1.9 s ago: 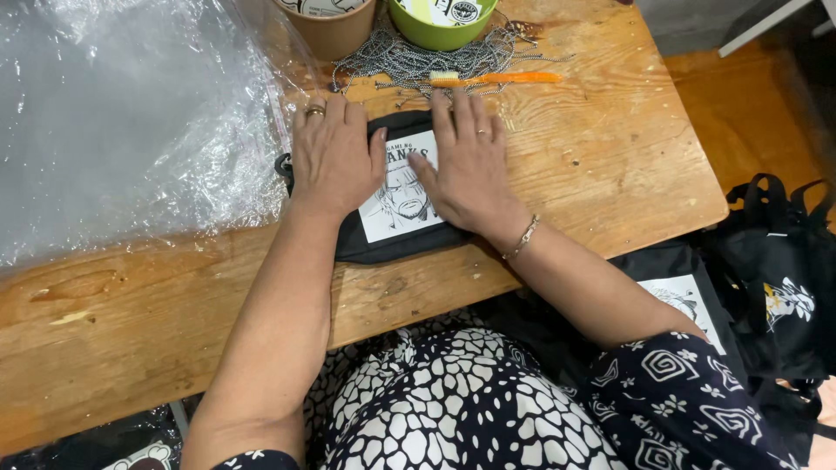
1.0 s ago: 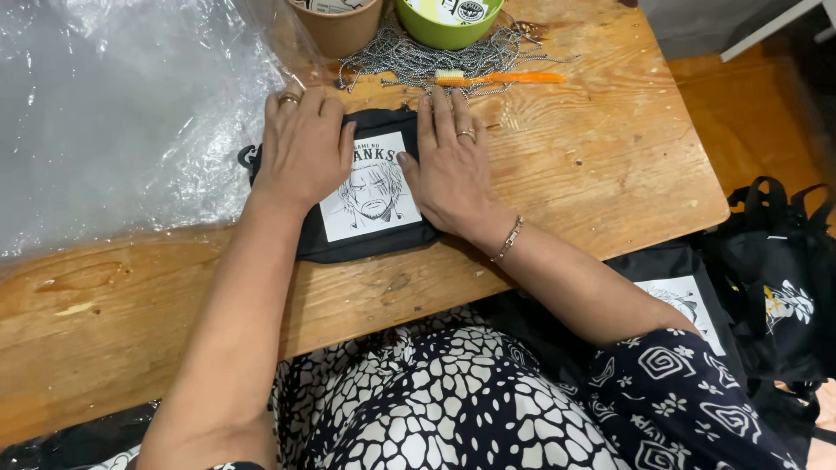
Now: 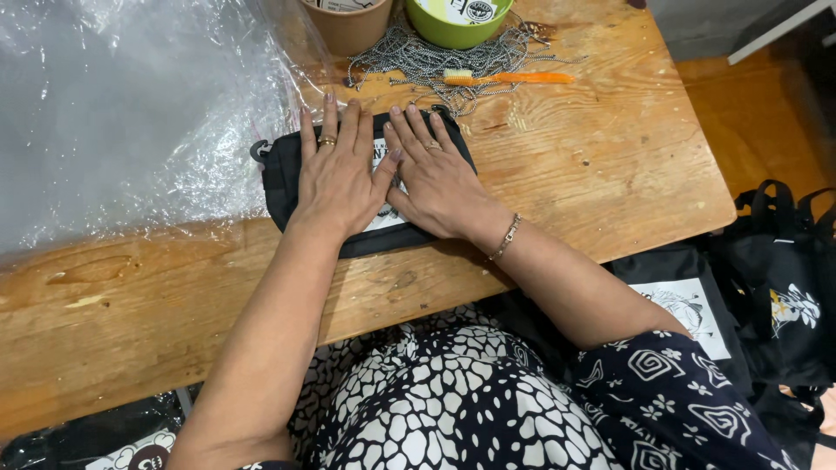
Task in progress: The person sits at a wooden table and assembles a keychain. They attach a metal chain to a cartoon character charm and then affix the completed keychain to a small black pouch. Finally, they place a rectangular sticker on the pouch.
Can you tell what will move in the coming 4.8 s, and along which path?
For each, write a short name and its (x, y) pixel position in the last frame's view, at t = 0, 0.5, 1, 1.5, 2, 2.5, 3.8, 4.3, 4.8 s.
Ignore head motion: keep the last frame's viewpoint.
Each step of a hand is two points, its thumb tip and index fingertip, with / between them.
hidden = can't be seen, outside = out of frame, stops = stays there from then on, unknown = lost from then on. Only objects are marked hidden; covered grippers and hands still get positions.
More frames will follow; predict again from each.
left hand: (402, 152)/(368, 113) (403, 154)/(368, 112) (383, 157)/(369, 113) (383, 160)/(369, 113) (384, 158)/(368, 112) (384, 157)/(369, 112) (381, 156)/(370, 112) (381, 147)/(368, 111) (366, 136)/(353, 97)
right hand: (387, 192)/(387, 128) (405, 190)/(422, 130) (391, 199)/(400, 145) (389, 196)/(387, 152) (401, 179)/(401, 145) (421, 194)/(420, 147) (433, 159)/(433, 150) (423, 172)/(413, 134) (376, 149)/(359, 107)

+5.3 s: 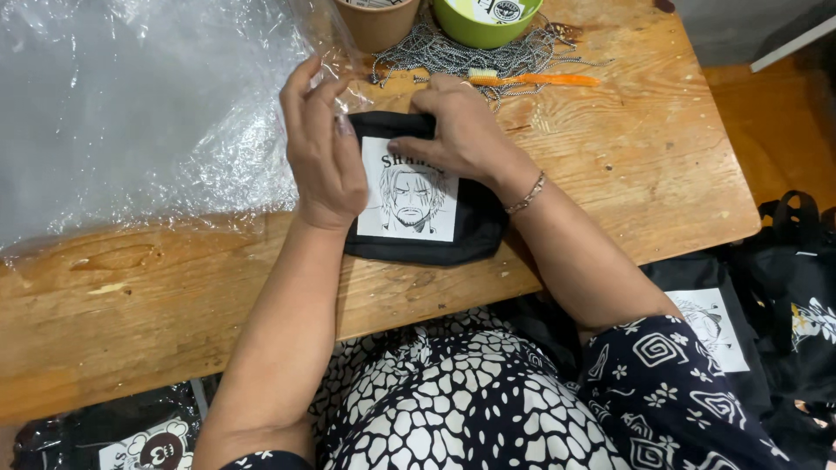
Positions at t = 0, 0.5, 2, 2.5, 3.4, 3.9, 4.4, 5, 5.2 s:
black pouch with Shanks print: (408, 187) (459, 152) (455, 160) (455, 160) (454, 161) (458, 159) (458, 159) (458, 158) (454, 165)
clear plastic bag: (165, 104) (165, 104) (160, 112) (167, 111) (171, 119) (188, 116) (231, 120) stops
left hand: (340, 120)/(349, 78) (344, 124)/(281, 92) (300, 124)/(253, 106) (241, 118)/(232, 111) (264, 110)/(269, 114) (298, 95)/(306, 101) (328, 99)/(334, 106) (343, 105)/(346, 116) (332, 107)/(339, 114)
right hand: (389, 147)/(424, 126) (473, 107)/(486, 101) (468, 119)/(485, 121) (465, 120)/(472, 116) (465, 120)/(472, 119) (399, 136)/(386, 102) (406, 142)/(409, 132) (470, 138)/(491, 107) (467, 154)/(480, 126)

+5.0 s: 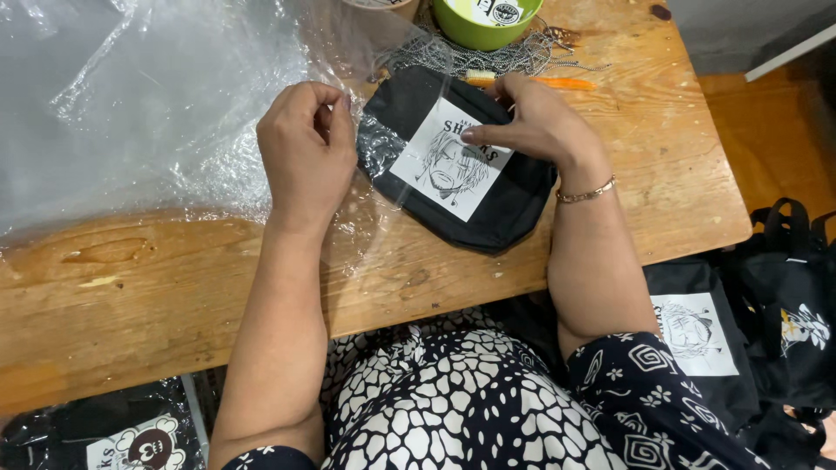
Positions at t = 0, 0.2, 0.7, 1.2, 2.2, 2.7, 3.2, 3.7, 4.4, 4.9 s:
black pouch with Shanks print: (455, 158) (451, 165) (455, 186) (431, 184) (425, 182) (422, 176) stops
clear plastic bag: (229, 111) (227, 113) (185, 103) (175, 99) stops
brown skull-and-crossbones charm: hidden hidden hidden hidden hidden hidden hidden outside outside (405, 117)
left hand: (341, 102)/(344, 113) (330, 104)/(336, 110) (270, 97)/(265, 83) (420, 122)/(405, 76) (385, 130)/(364, 127) (377, 119)/(363, 96) (364, 22)/(375, 1) (372, 30)/(377, 21) (353, 13)/(362, 29) (399, 105)/(400, 84)
right hand: (467, 138)/(489, 108) (464, 154)/(477, 126) (465, 141)/(456, 130) (441, 120)/(446, 97) (427, 115)/(423, 104) (442, 91)/(440, 85) outside outside outside (431, 80)/(414, 78)

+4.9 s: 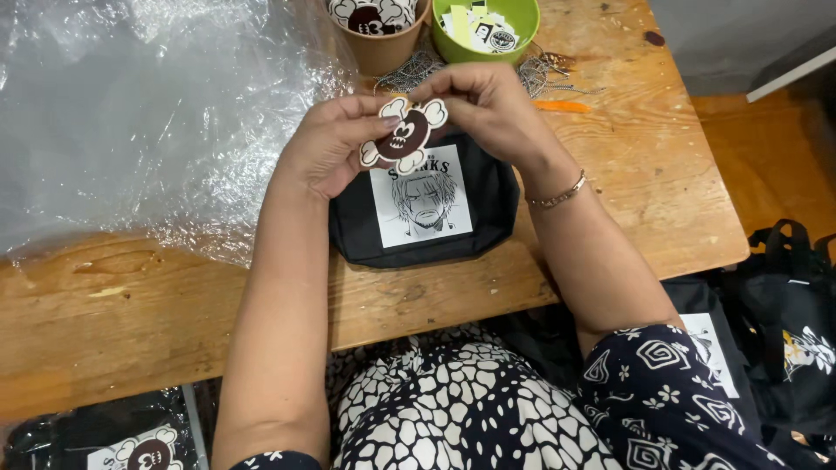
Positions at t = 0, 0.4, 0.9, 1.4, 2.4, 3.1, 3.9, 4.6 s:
brown skull-and-crossbones charm: (404, 136) (408, 180) (405, 191) (405, 190) (406, 179) (403, 171) (416, 156) (407, 162)
metal ball chain: hidden hidden hidden (429, 97) (431, 155) (430, 168) (429, 161) (420, 152)
left hand: (398, 125)/(399, 104) (403, 159)/(399, 145) (406, 161)/(402, 162) (406, 160)/(402, 162) (407, 151)/(402, 152) (403, 151)/(402, 141) (412, 145)/(416, 126) (402, 140)/(406, 120)
right hand: (429, 102)/(412, 100) (414, 158)/(404, 147) (427, 105)/(426, 93) (429, 92)/(436, 96) (418, 135)/(424, 143) (414, 142)/(413, 139) (405, 135)/(419, 135) (413, 132)/(412, 134)

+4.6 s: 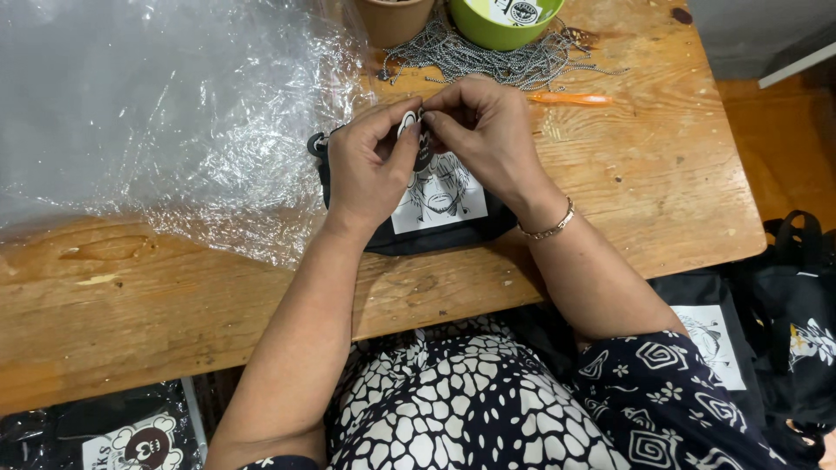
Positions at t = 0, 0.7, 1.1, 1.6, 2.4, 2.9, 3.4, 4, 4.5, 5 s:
brown skull-and-crossbones charm: (421, 146) (422, 145) (422, 164) (425, 164) (431, 153) (434, 147) (437, 150) (439, 146) stops
metal ball chain: (435, 136) (437, 137) (438, 149) (443, 150) (424, 132) (426, 127) (430, 128) (438, 123) stops
left hand: (416, 122)/(421, 100) (418, 125)/(406, 85) (416, 135)/(422, 135) (418, 136)/(423, 133) (410, 126)/(414, 126) (415, 127)/(417, 121) (422, 128)/(425, 116) (425, 132)/(429, 110) stops
right hand: (428, 114)/(427, 116) (420, 115)/(424, 111) (419, 135)/(427, 132) (423, 137)/(429, 130) (421, 128)/(422, 126) (430, 122)/(421, 117) (435, 124)/(434, 122) (442, 115)/(440, 117) stops

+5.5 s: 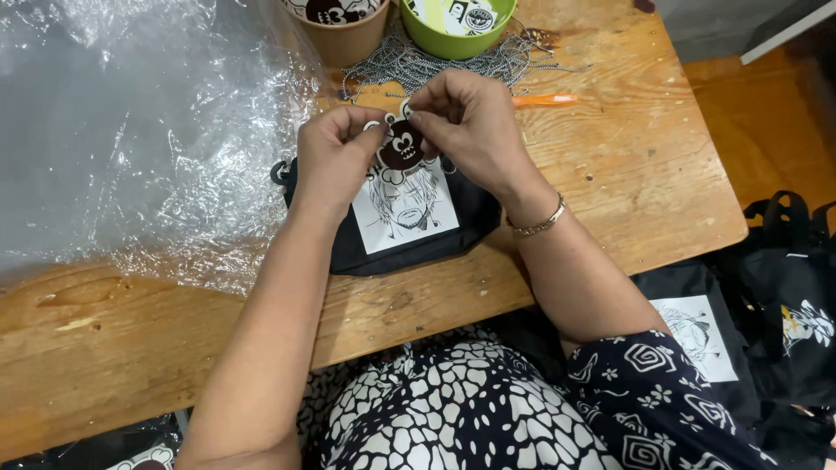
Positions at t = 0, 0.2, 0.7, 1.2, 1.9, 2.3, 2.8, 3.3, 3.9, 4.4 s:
brown skull-and-crossbones charm: (402, 144) (405, 138) (411, 135) (412, 138) (416, 141) (418, 138) (416, 141) (411, 143) (410, 149) (419, 139)
metal ball chain: (421, 132) (413, 117) (417, 109) (413, 116) (416, 118) (417, 115) (411, 118) (402, 120) stops
left hand: (386, 126)/(387, 118) (398, 113)/(398, 102) (396, 122)/(395, 109) (403, 125)/(400, 108) (410, 128)/(409, 112) (411, 122)/(413, 106) (406, 121)/(410, 110) (398, 120)/(403, 110) (393, 119)/(397, 119) (398, 129)/(401, 113)
right hand: (409, 117)/(415, 111) (414, 122)/(406, 103) (418, 107)/(416, 96) (413, 117)/(410, 98) (421, 115)/(428, 98) (421, 109)/(422, 99) (417, 110)/(410, 100) (409, 120)/(406, 110) stops

